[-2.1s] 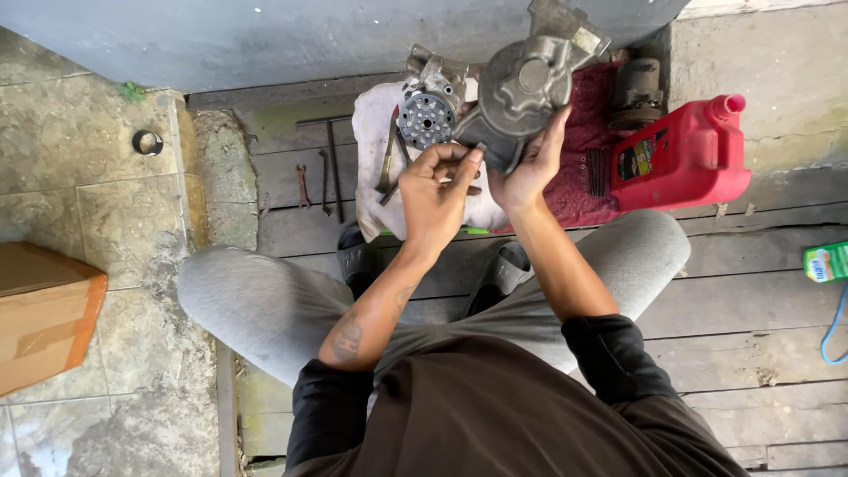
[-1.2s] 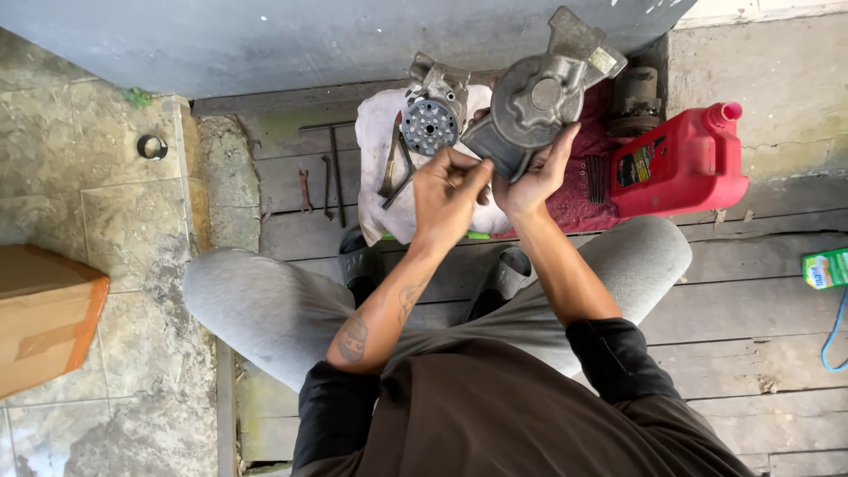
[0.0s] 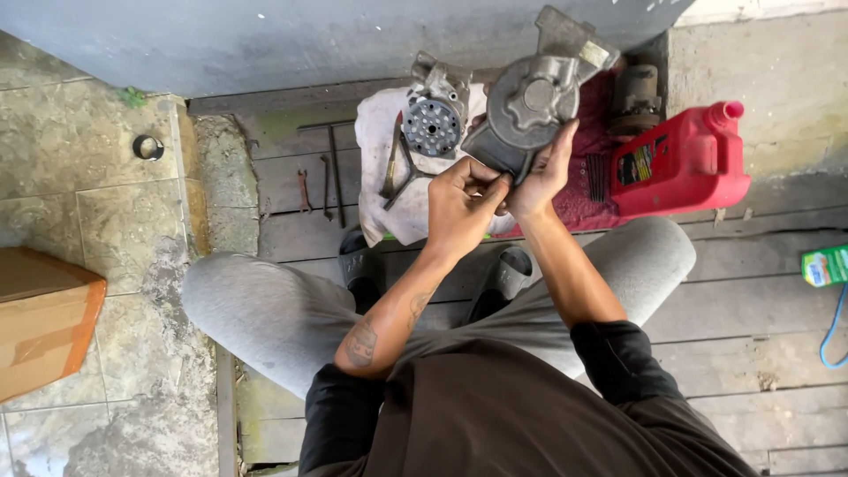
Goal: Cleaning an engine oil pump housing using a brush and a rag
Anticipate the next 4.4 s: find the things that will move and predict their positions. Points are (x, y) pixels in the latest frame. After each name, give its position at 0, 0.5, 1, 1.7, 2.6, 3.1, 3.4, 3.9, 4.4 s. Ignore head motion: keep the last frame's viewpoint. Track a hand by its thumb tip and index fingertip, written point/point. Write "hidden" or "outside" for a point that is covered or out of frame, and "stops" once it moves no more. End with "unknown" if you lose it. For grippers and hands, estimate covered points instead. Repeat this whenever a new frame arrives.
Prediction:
grey cast metal pump housing: (533, 102) (523, 103) (520, 94) (525, 104) (517, 107) (517, 108) (505, 112) (491, 116) (497, 115)
small metal dowel sleeve: hidden (472, 193) (443, 173) (426, 182) (464, 188) (463, 175) (463, 158) (432, 179) (414, 190)
left hand: (505, 180)/(499, 181) (502, 182)/(499, 181) (438, 184)/(425, 186) (429, 184)/(432, 181) (460, 198)/(461, 179) (463, 177)/(463, 166) (458, 161)/(463, 157) (429, 158)/(422, 135) (430, 193)/(426, 192)
right hand: (579, 134)/(542, 94) (560, 127)/(514, 94) (572, 102)/(521, 76) (579, 110)/(515, 83) (573, 117)/(515, 93) (575, 115)/(518, 87) (563, 125)/(511, 102) (557, 119)/(498, 101) (565, 122)/(497, 99)

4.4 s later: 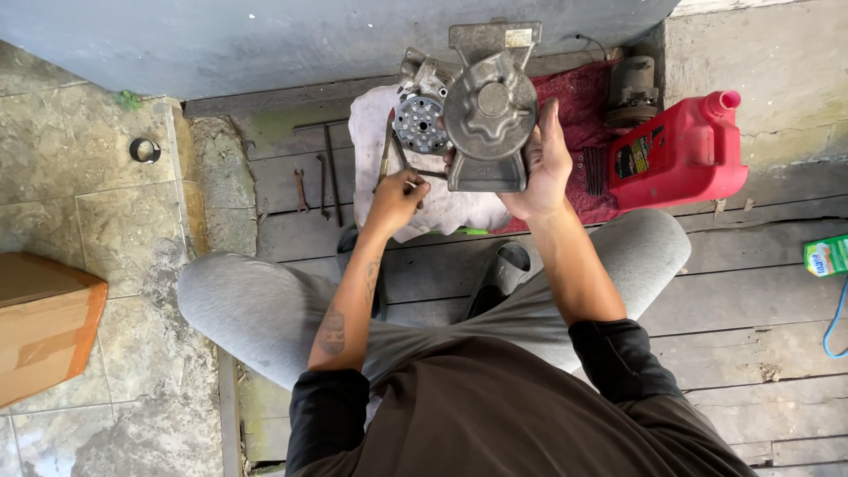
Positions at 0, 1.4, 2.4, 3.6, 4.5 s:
grey cast metal pump housing: (490, 107) (481, 113) (463, 96) (454, 119) (440, 126)
paintbrush with red-tipped wooden handle: (386, 148) (402, 172) (405, 129) (377, 118) (345, 88)
left hand: (426, 188)/(422, 187) (442, 149)/(432, 143) (416, 101)/(422, 102) (439, 85)/(425, 70) (404, 68)/(390, 55)
right hand: (559, 113)/(490, 91) (547, 104)/(486, 92) (477, 129)/(475, 78) (435, 168)/(469, 91) (482, 113)/(465, 83)

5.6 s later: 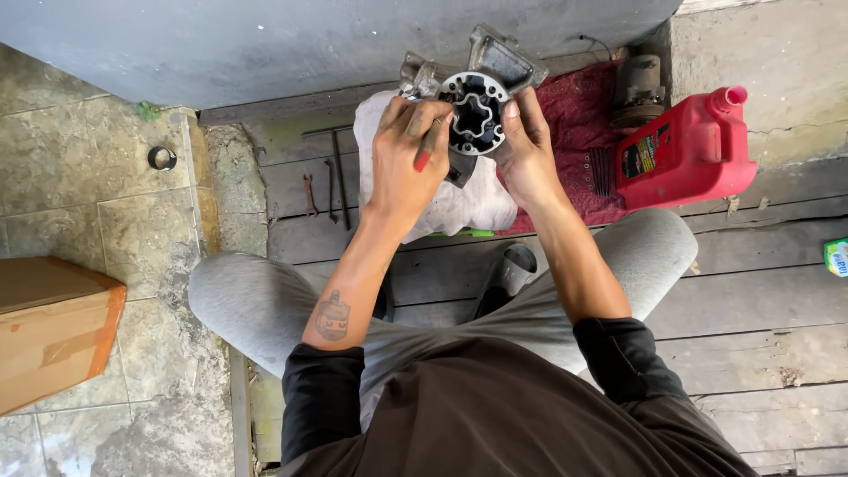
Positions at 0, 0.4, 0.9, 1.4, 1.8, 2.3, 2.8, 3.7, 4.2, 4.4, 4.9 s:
grey cast metal pump housing: (474, 111) (476, 117) (466, 125) (469, 124) (469, 127) (470, 124) (469, 120) (471, 124) (471, 114) (477, 109) (476, 104)
paintbrush with red-tipped wooden handle: (433, 135) (430, 122) (439, 154) (425, 166) (426, 144) (440, 139) (438, 138) (373, 101) (457, 151) (471, 145) (460, 158)
left hand: (451, 111)/(453, 114) (442, 126)/(443, 125) (448, 111)/(460, 105) (457, 124)/(457, 120) (458, 120)/(455, 115) (456, 120)/(457, 115) (459, 114)/(463, 110) (416, 108)/(415, 98) (483, 128)/(475, 124) (495, 127)/(491, 126) (497, 117)/(487, 121)
right hand: (510, 108)/(509, 76) (510, 105)/(494, 82) (495, 110)/(478, 92) (497, 109)/(477, 86) (492, 115)/(476, 94) (494, 112)/(481, 99) (488, 115)/(480, 108) (512, 113)/(491, 78) (505, 116)/(485, 84) (513, 114)/(497, 81) (513, 115)/(503, 76)

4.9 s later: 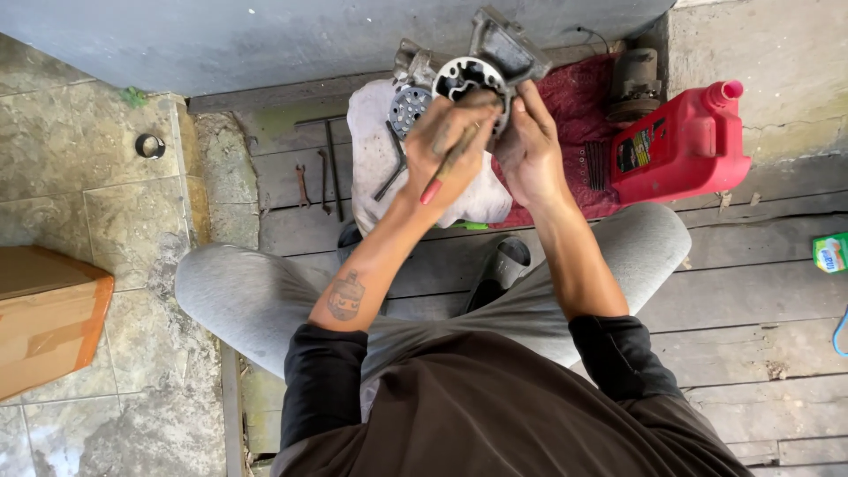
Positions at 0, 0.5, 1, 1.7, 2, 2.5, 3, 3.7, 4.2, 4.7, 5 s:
grey cast metal pump housing: (474, 95) (464, 102) (471, 97) (486, 95) (484, 95) (488, 91) (517, 88) (506, 107) (503, 113) (468, 129) (465, 134)
paintbrush with red-tipped wooden handle: (457, 150) (405, 128) (473, 187) (419, 151) (454, 163) (465, 154) (310, 119) (367, 143) (371, 144) stops
left hand: (496, 108)/(486, 112) (457, 118)/(446, 116) (483, 152)/(484, 155) (444, 127)/(442, 125) (454, 131)/(456, 133) (464, 124)/(467, 129) (359, 109)/(345, 110) (373, 171)/(364, 154) (368, 153)/(355, 140) (452, 163)/(454, 152) (441, 164)/(449, 146)
right hand: (512, 107)/(501, 67) (510, 94)/(488, 67) (518, 99)/(498, 78) (525, 90)/(515, 60) (523, 95)/(513, 61) (520, 96)/(507, 85) (564, 77)/(550, 48) (536, 89)/(527, 65) (529, 96)/(521, 71) (475, 175)/(485, 97) (508, 137)/(487, 98)

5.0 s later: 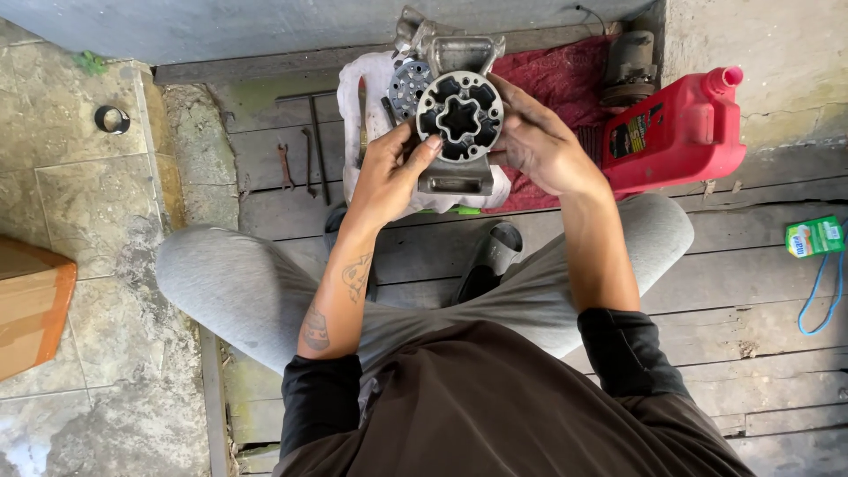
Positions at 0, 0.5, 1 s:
grey cast metal pump housing: (460, 115) (474, 119) (492, 115)
left hand: (435, 146)/(442, 128) (443, 136)/(450, 126) (472, 163)/(478, 131)
right hand: (506, 119)/(483, 76) (510, 116)/(497, 81) (529, 120)/(510, 86)

